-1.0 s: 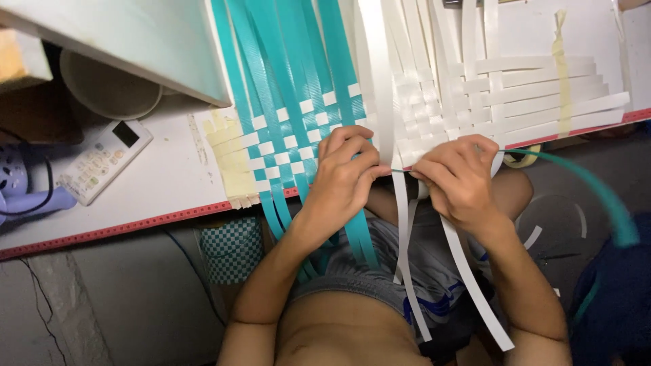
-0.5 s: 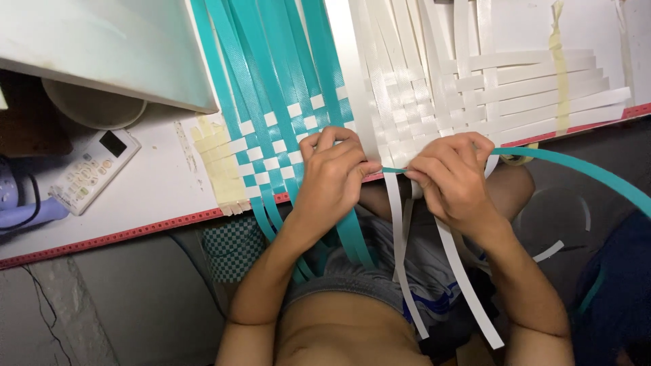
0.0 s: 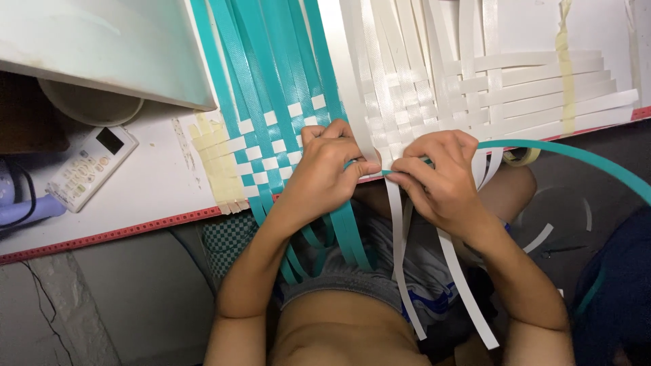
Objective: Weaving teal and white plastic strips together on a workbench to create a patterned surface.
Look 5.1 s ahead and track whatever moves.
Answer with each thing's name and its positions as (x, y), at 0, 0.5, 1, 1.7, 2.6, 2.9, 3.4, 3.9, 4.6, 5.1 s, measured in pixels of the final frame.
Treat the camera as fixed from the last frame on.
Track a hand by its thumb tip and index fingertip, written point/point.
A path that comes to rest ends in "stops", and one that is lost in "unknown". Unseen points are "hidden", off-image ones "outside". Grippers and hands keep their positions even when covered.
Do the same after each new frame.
long teal plastic strip: (549, 146) (530, 174) (544, 149) (532, 146) (493, 227) (486, 239) (436, 248) (462, 231) (478, 217) (445, 228)
white plastic strip: (341, 66) (345, 63) (357, 62) (325, 59) (292, 55) (305, 52) (275, 277) (324, 54) (303, 68) (279, 71)
white plastic strip: (398, 254) (419, 262) (442, 268) (526, 248) (388, 55) (379, 60) (374, 54) (420, 72) (435, 78) (411, 76)
white plastic strip: (457, 274) (458, 273) (462, 283) (466, 280) (455, 272) (455, 272) (455, 272) (455, 272) (446, 248) (452, 247)
left hand: (387, 166)/(363, 177) (385, 167)/(366, 179) (384, 166)/(363, 182) (381, 170)/(383, 177) (376, 170)/(382, 180) (369, 164)/(389, 177) (371, 166)/(389, 184) (379, 163)/(396, 174) (375, 166)/(401, 171) (377, 163)/(396, 175)
right hand: (389, 168)/(395, 169) (398, 176)/(391, 183) (396, 173)/(391, 180) (422, 144)/(417, 143) (389, 117)/(393, 128) (386, 133)/(388, 138) (402, 161)/(390, 143) (417, 173)/(412, 171) (462, 169)/(431, 164) (409, 170)/(414, 174)

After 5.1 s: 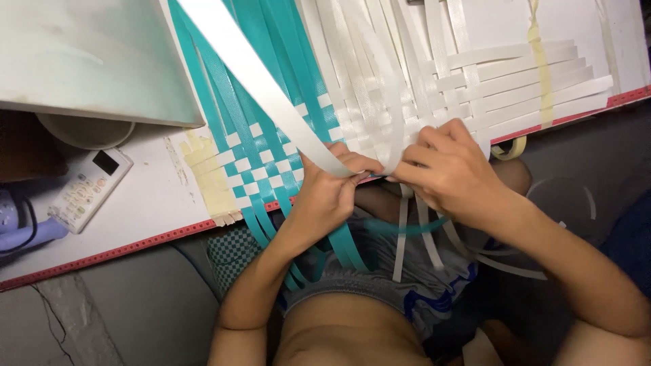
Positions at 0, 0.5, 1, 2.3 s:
long teal plastic strip: (432, 226) (431, 226) (428, 231) (419, 234)
white plastic strip: (259, 86) (195, 103) (235, 90) (317, 70)
white plastic strip: (390, 81) (379, 70) (365, 73) (366, 74)
left hand: (361, 166)/(380, 177) (363, 167)/(379, 172) (360, 171)/(370, 183) (376, 177)/(371, 175)
right hand: (394, 171)/(400, 174) (385, 169)/(388, 172) stops

